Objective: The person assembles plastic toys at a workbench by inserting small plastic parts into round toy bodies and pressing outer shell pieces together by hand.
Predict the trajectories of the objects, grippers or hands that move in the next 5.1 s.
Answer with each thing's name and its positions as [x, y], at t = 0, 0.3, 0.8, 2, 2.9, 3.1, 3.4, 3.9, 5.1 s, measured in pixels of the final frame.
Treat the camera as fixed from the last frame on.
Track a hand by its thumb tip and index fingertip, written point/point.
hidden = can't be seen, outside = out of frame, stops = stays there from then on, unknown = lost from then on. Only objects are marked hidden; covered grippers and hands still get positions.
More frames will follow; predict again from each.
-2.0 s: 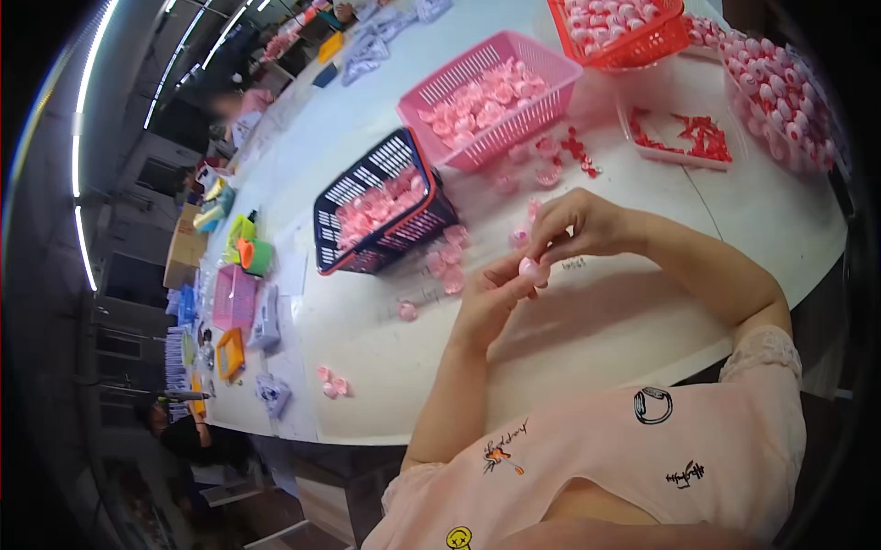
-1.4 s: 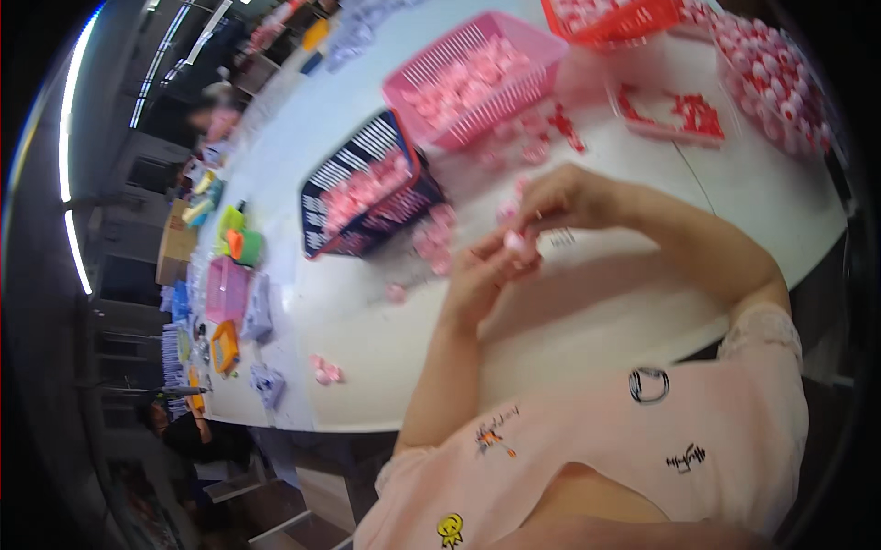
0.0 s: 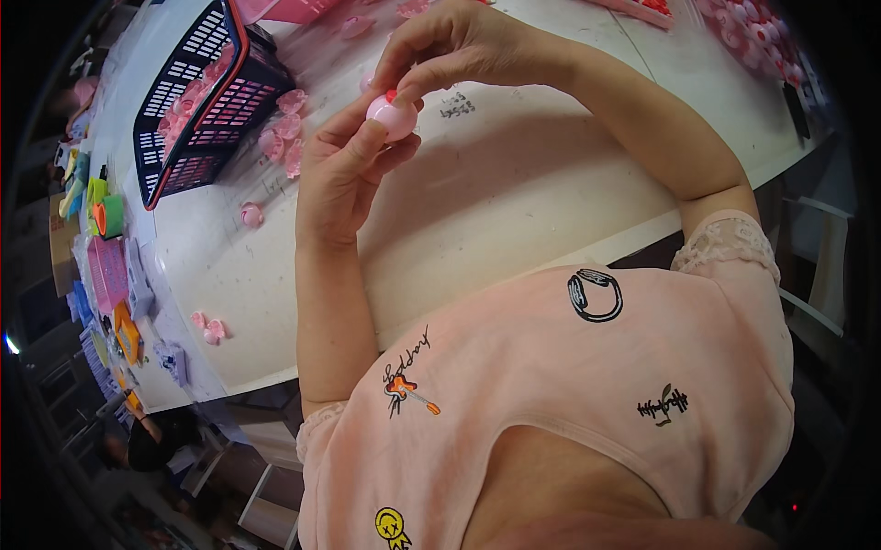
pink round toy body: [391, 117] [398, 121] [370, 102] [373, 92] [375, 121] [364, 111] [352, 95] [353, 107] [364, 107]
small red cap: [391, 96] [398, 101] [375, 89] [346, 85] hidden hidden hidden hidden hidden
left hand: [378, 115]/[390, 82] [388, 120]/[397, 88] [385, 122]/[356, 74] [358, 104]/[355, 70] [362, 124]/[360, 91] [351, 121]/[347, 83] [346, 107]/[343, 66] [324, 117]/[337, 80] [345, 118]/[355, 78]
right hand: [400, 102]/[390, 88] [414, 102]/[402, 98] [383, 40]/[389, 73] [397, 80]/[363, 72] outside outside outside [430, 81]/[414, 69] [435, 94]/[423, 82]

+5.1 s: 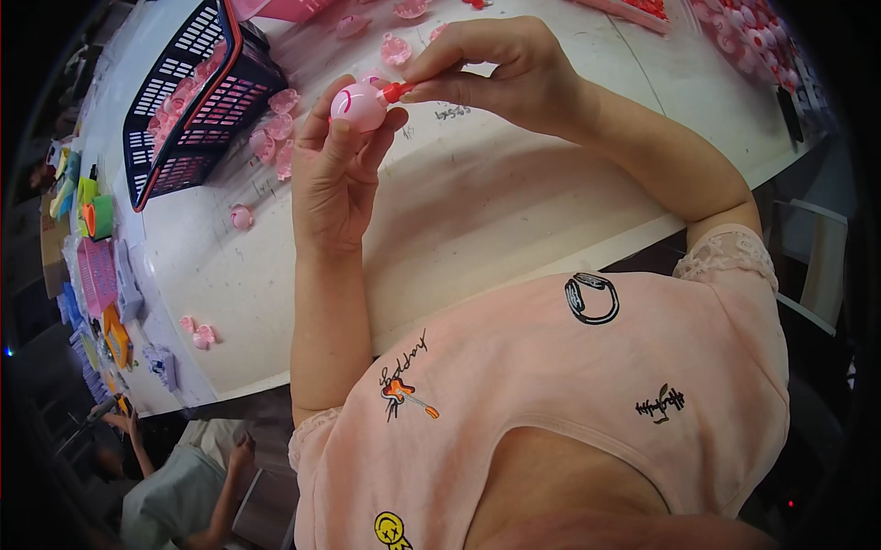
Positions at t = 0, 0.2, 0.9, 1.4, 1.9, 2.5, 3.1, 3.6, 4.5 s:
pink round toy body: [358, 107] [362, 107] [363, 106] [365, 108] [366, 107] [374, 108] [385, 110] [387, 123] [389, 117]
small red cap: hidden hidden hidden hidden [337, 119] [344, 118] [355, 117] [357, 132] [359, 125]
red plastic stem: [394, 92] [398, 91] [401, 93] [402, 93] [404, 93] [409, 95] [419, 99] [422, 116] [422, 107]
left hand: [338, 118]/[350, 78] [338, 118]/[353, 78] [348, 117]/[356, 80] [343, 120]/[358, 78] [348, 120]/[359, 76] [361, 117]/[370, 79] [369, 114]/[382, 78] [385, 126]/[386, 88] [372, 120]/[388, 86]
right hand: [430, 94]/[418, 82] [431, 96]/[424, 85] [433, 94]/[423, 80] [430, 97]/[418, 77] [430, 102]/[422, 85] [426, 103]/[430, 86] [430, 114]/[437, 96] [436, 127]/[447, 113] [429, 119]/[430, 95]

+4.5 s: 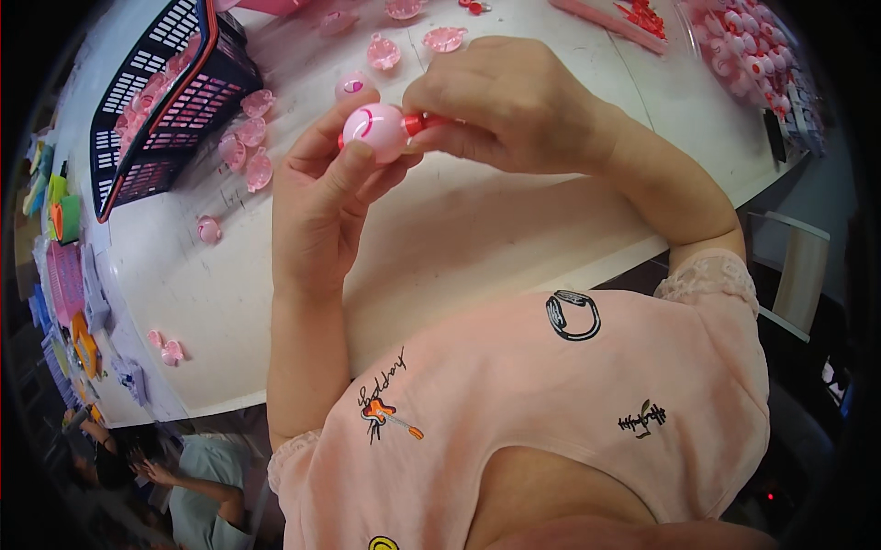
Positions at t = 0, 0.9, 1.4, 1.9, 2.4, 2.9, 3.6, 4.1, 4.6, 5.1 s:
pink round toy body: [376, 132] [376, 132] [374, 130] [376, 132] [369, 126] [376, 132] [380, 137] [373, 126] [378, 130] [393, 147]
red plastic stem: [414, 124] [416, 125] [413, 122] [416, 119] [408, 113] [415, 121] [417, 127] [414, 113] [419, 120] [433, 142]
left hand: [358, 136]/[375, 96] [374, 143]/[362, 93] [363, 135]/[362, 93] [380, 141]/[362, 97] [366, 134]/[355, 93] [373, 139]/[366, 95] [392, 155]/[367, 99] [395, 161]/[353, 88] [396, 158]/[360, 90] [411, 175]/[382, 103]
right hand: [420, 138]/[424, 111] [417, 147]/[416, 115] [429, 131]/[435, 126] [431, 97]/[469, 149] [420, 104]/[426, 124] [438, 121]/[434, 124] [425, 132]/[448, 133] [441, 113]/[440, 119] [433, 130]/[447, 131] [445, 147]/[454, 140]

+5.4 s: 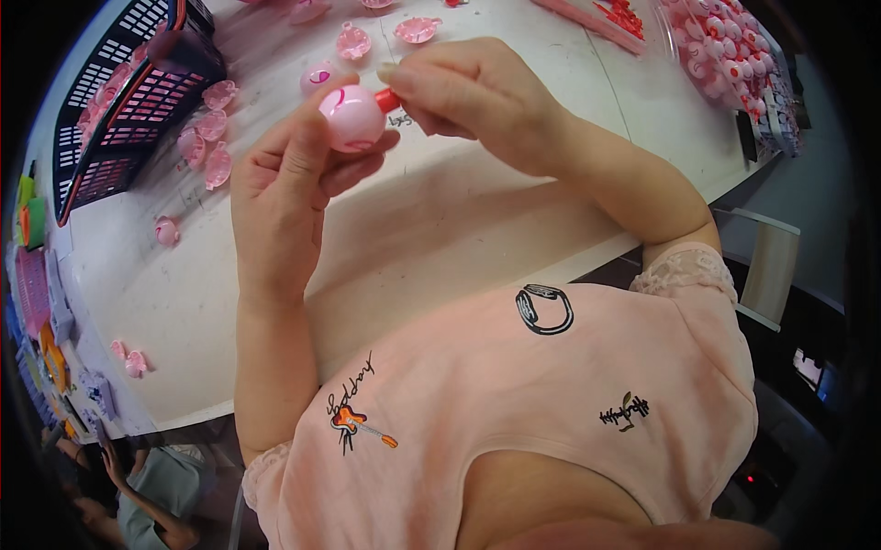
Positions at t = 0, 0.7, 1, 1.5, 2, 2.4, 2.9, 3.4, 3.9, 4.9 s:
pink round toy body: [351, 118] [346, 104] outside hidden hidden hidden hidden hidden hidden hidden
red plastic stem: [388, 99] [385, 90] outside hidden hidden hidden hidden hidden hidden hidden
pink shell with curved line: hidden hidden hidden hidden [137, 363] [211, 168] [215, 117] [319, 96] [326, 125] [337, 167]
left hand: [333, 115]/[353, 82] [307, 105]/[345, 91] [312, 106]/[334, 78] [358, 127]/[358, 92] [404, 155]/[405, 121] [427, 174]/[433, 133] [398, 163]/[412, 134] [257, 92]/[278, 72] [282, 109]/[272, 75] [172, 221]/[159, 213]
right hand: [393, 85]/[436, 123] [387, 55]/[420, 116] outside unknown

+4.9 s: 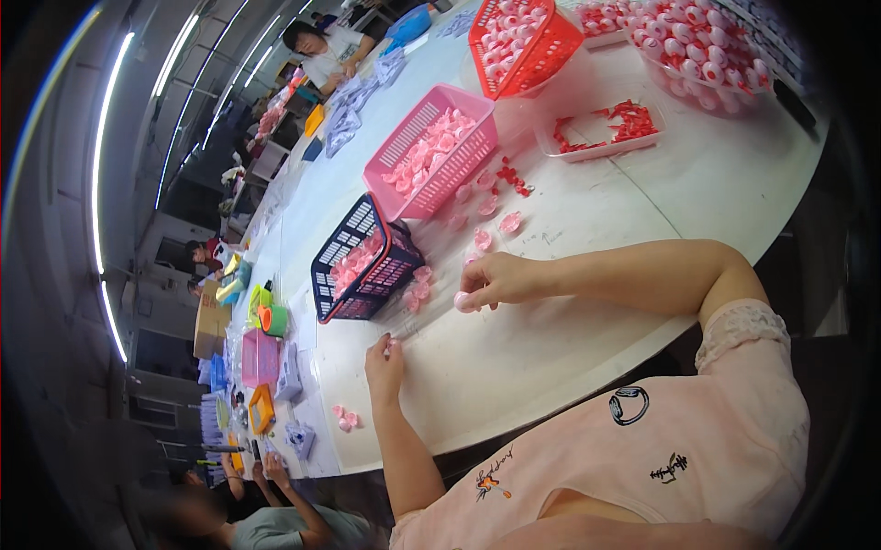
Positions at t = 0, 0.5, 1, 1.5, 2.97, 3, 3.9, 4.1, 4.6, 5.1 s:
pink shell with curved line: [465, 301] [462, 272] [448, 281] [439, 270] [436, 288] [437, 289] [452, 282] [452, 283] [435, 281] [424, 280]
pink round inner toy piece: [388, 349] [403, 341] [399, 317] [442, 279] [455, 300] [455, 301] hidden hidden [448, 288] [437, 285]
left hand: [397, 339]/[388, 335] [398, 351]/[385, 327] [408, 319]/[402, 306] [436, 283]/[433, 259] [452, 303]/[443, 271] [452, 303]/[442, 270] [473, 298]/[452, 273] [468, 297]/[451, 274] [446, 289]/[433, 271] [430, 282]/[424, 267]
right hand: [462, 302]/[470, 300] [463, 273]/[469, 270] [453, 274]/[457, 275] [448, 264]/[452, 268] [452, 284]/[457, 292] [452, 283]/[458, 291] [462, 289]/[470, 287] [464, 278]/[468, 279] [512, 220]/[512, 213] [479, 269]/[467, 258]

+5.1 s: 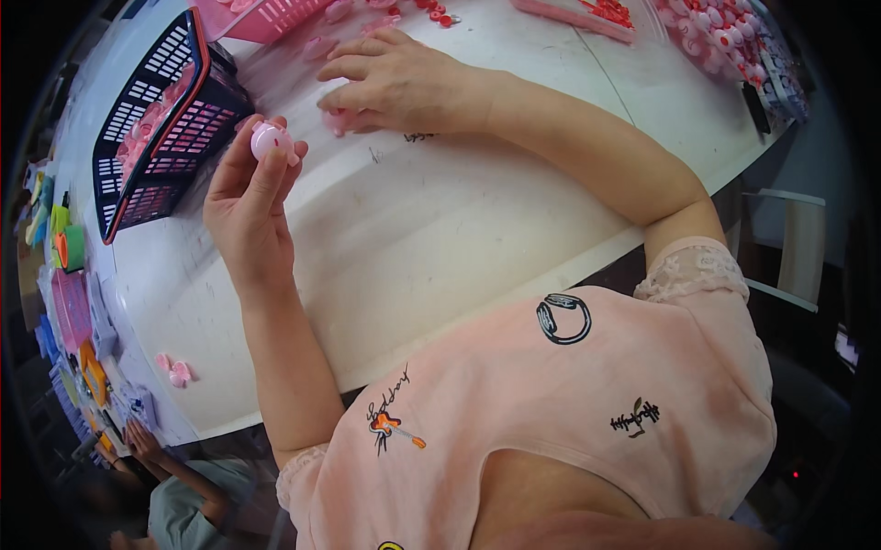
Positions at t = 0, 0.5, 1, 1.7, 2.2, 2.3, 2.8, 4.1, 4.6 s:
pink shell with curved line: [268, 142] [266, 141] [291, 145] [305, 139] [299, 152] [285, 154] [302, 151] [300, 150] [324, 155]
pink shell with eye print: [336, 107] [350, 132] [315, 130] [321, 141] [318, 152] [304, 154] [318, 149] [315, 154] [339, 156]
left hand: [273, 146]/[261, 120] [264, 147]/[258, 116] [298, 157]/[280, 114] [310, 163]/[297, 122] [289, 167]/[298, 130] [284, 169]/[292, 130] [306, 167]/[302, 127] [295, 162]/[301, 117] [329, 167]/[331, 122]
right hand: [351, 125]/[333, 106] [355, 135]/[358, 115] [343, 142]/[319, 104] [345, 153]/[329, 124] [351, 126]/[336, 98] [385, 57]/[376, 36] [433, 25]/[438, 23] [374, 102]/[375, 94] [360, 126]/[349, 117]

